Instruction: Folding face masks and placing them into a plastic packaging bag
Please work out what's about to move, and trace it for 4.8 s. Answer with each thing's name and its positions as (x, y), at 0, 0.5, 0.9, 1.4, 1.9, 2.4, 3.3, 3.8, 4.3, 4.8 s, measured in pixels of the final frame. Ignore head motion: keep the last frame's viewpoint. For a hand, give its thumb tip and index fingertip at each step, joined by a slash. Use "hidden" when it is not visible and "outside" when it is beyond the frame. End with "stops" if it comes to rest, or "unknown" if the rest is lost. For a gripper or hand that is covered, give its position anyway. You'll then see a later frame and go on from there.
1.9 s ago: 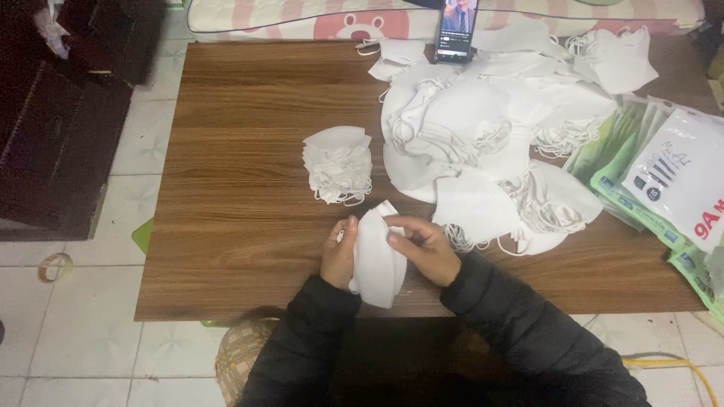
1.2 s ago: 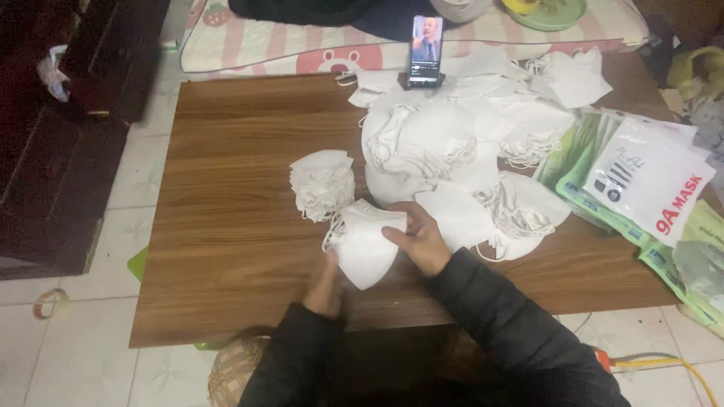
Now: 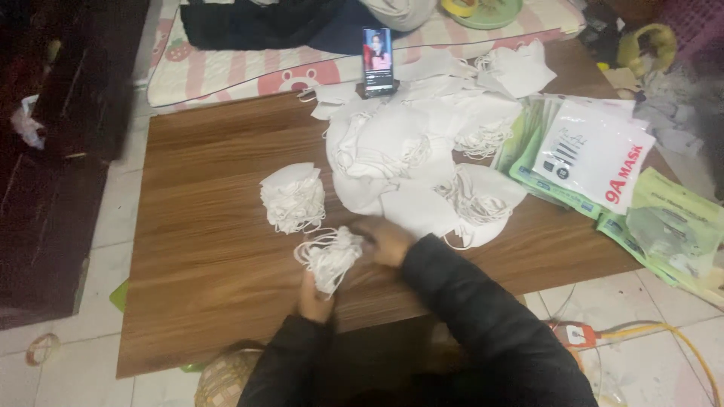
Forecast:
stack of white face masks: (331, 257) (317, 258) (316, 261) (204, 292) (228, 287) (353, 249) (376, 214) (334, 306) (334, 314) (327, 319)
white 9A MASK plastic bag: (590, 156) (590, 156) (586, 150) (370, 233) (301, 295) (282, 285) (292, 290) stops
left hand: (333, 279)/(325, 260) (323, 276)/(313, 267) (321, 279)/(311, 270) (231, 300)/(253, 308) (249, 309)/(238, 305) (341, 283)/(309, 249) (322, 322)/(316, 287) (311, 305)/(315, 298) (310, 310)/(322, 316) (303, 305)/(318, 310)
right hand: (361, 246)/(352, 228) (539, 182)/(547, 164) (543, 173)/(549, 173) (345, 218)/(344, 218) (297, 234)/(290, 225) (349, 250)/(349, 234) (366, 212)/(378, 201) (331, 300)/(316, 302) (344, 323)/(328, 310) (348, 315)/(329, 309)

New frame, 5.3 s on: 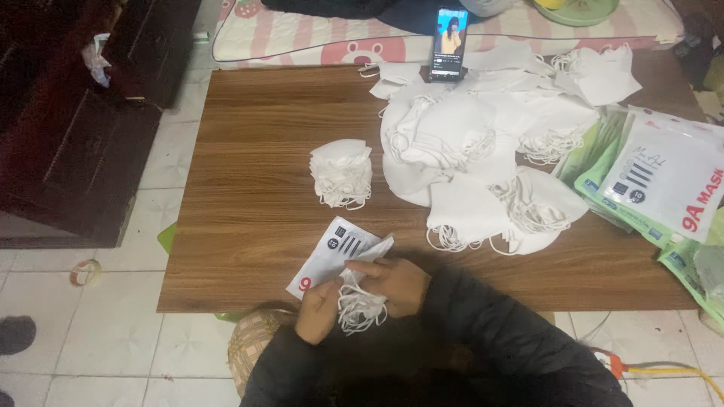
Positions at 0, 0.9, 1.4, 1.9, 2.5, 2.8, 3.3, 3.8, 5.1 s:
stack of white face masks: (361, 304) (359, 305) (364, 306) (358, 316) (362, 291) (368, 264) (358, 274) hidden hidden
white 9A MASK plastic bag: (336, 259) (333, 257) (341, 249) (335, 250) (320, 243) (314, 258) (315, 265) (323, 275) (227, 192)
left hand: (340, 283)/(345, 300) (335, 280)/(333, 300) (347, 292)/(346, 267) (342, 284)/(335, 256) (318, 275)/(315, 257) (327, 278)/(324, 261) (344, 281)/(337, 265) (360, 291)/(355, 275) (215, 202)/(210, 209)
right hand: (381, 300)/(367, 292) (368, 304)/(359, 291) (371, 296)/(358, 287) (364, 299)/(355, 292) (367, 297)/(360, 287) (369, 264)/(364, 258) (345, 277)/(344, 276) (339, 276)/(338, 274) (402, 226)/(399, 220)

